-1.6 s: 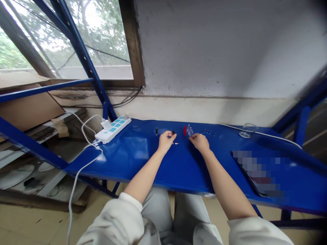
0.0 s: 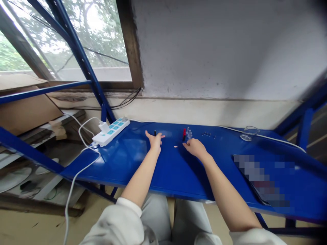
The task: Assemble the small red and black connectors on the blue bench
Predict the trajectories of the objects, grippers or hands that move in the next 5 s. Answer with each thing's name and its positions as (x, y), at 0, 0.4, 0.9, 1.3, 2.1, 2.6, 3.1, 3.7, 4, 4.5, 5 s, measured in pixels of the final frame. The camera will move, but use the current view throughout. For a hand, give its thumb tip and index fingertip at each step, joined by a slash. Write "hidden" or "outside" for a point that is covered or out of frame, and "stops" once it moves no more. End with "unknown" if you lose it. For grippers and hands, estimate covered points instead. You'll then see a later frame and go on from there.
small black connector: (155, 133) (157, 134) (170, 133) (170, 133) (171, 133) (171, 133) (179, 136) (182, 142) (182, 142) (182, 142) (181, 136)
right hand: (185, 144)/(188, 149) (177, 142)/(182, 149) (179, 136)/(177, 142) (178, 138)/(177, 139) (175, 139)/(176, 140) (179, 138)/(177, 135) (193, 145)/(193, 144) (191, 146)/(191, 146) (190, 146)/(192, 146) (192, 146)/(193, 146) (188, 145)/(189, 145)

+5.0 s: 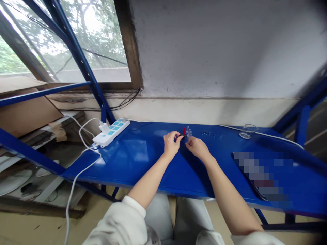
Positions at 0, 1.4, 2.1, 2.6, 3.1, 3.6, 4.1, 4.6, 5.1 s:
small black connector: (181, 135) (181, 135) (179, 135) (179, 135) (175, 133) (155, 133) stops
left hand: (181, 136)/(180, 135) (182, 137)/(185, 133) (181, 135)/(181, 135) (183, 138)/(181, 140) (178, 135)/(177, 137) (157, 135)/(156, 136) (157, 137)/(156, 137) (175, 135)/(172, 126) (182, 142)/(186, 136)
right hand: (187, 144)/(189, 144) (187, 142)/(188, 141) (186, 141)/(186, 140) (183, 141)/(185, 141) (182, 141)/(182, 138) (188, 137)/(187, 136) (193, 136)/(193, 135) (192, 142)/(193, 141) (191, 143)/(192, 141)

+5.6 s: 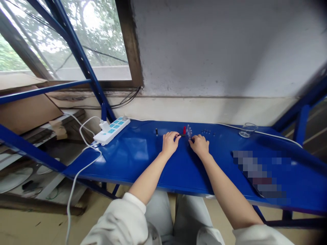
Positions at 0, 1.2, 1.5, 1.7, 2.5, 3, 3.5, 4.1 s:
small black connector: (179, 135) (181, 134) (182, 134) (183, 135) (182, 136) (183, 138) (177, 133) (160, 132)
left hand: (180, 137)/(179, 136) (179, 135)/(180, 133) (180, 136)/(182, 129) (182, 138)/(185, 129) (183, 138)/(184, 137) (183, 138)/(184, 137) (176, 130)/(176, 130) (159, 129)/(159, 129)
right hand: (191, 140)/(192, 140) (186, 140)/(187, 142) (186, 141)/(187, 143) (186, 141)/(187, 143) (186, 140)/(186, 141) (184, 141)/(185, 144) (183, 140)/(183, 140) (183, 141)/(182, 142)

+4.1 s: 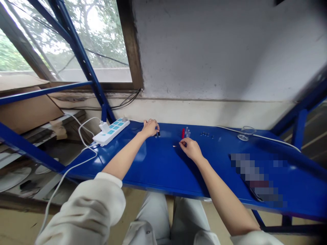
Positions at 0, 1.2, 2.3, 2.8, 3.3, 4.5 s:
left hand: (158, 131)/(158, 131) (158, 131)/(159, 131) (182, 137)/(183, 136) (177, 138)/(177, 136) (178, 138)/(178, 137) (181, 140)/(182, 139)
right hand: (181, 143)/(180, 144) (186, 143)/(185, 144) (189, 142)/(189, 141) (188, 140)/(189, 139) (187, 141)/(186, 142) (186, 142)/(185, 142)

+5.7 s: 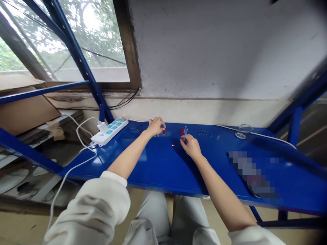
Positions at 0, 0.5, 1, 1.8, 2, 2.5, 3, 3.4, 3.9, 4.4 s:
small red connector: (182, 133) (182, 133) (182, 133) (182, 132) (182, 132) (176, 135) (175, 135) (175, 133) (180, 133) (181, 137)
left hand: (164, 128)/(165, 129) (162, 130)/(163, 131) (161, 130)/(162, 130) (180, 136)/(183, 130) (181, 134)/(182, 133) (174, 134)/(173, 134) (172, 135)/(170, 134) (172, 134)/(171, 133) (178, 137)/(176, 131) (178, 136)/(178, 136)
right hand: (182, 140)/(181, 138) (182, 140)/(181, 139) (183, 140)/(181, 139) (184, 142)/(184, 137) (183, 141)/(184, 136) (182, 139)/(183, 135) (187, 135)/(186, 134) (187, 134)/(187, 135) (185, 135)/(185, 134) (185, 138)/(183, 130)

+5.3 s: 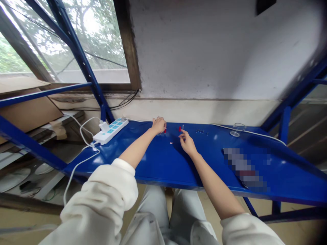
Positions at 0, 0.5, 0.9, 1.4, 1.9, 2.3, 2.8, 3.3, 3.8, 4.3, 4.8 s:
small red connector: (180, 129) (180, 129) (180, 129) (180, 129) (179, 130) (173, 135) (173, 132) (171, 131) (175, 133) (176, 135) (171, 134)
clear plastic sleeve: (183, 127) (183, 127) (183, 127) (183, 127) (183, 127) (183, 127) (184, 127) (178, 130) (177, 133) hidden hidden
left hand: (165, 128)/(165, 129) (163, 128)/(164, 129) (165, 126)/(165, 125) (177, 133)/(180, 123) (178, 131)/(179, 131) (173, 136)/(173, 135) (173, 135)/(172, 134) (169, 133)/(169, 132) (173, 133)/(172, 133) (171, 135)/(171, 131) (155, 133)/(156, 131)
right hand: (181, 138)/(181, 130) (182, 138)/(181, 131) (184, 138)/(182, 132) (186, 139)/(186, 133) (181, 139)/(183, 133) (178, 135)/(181, 130) (183, 132)/(183, 129) (182, 129)/(181, 130) (178, 132)/(176, 132) (175, 138)/(175, 138) (171, 135)/(171, 134)

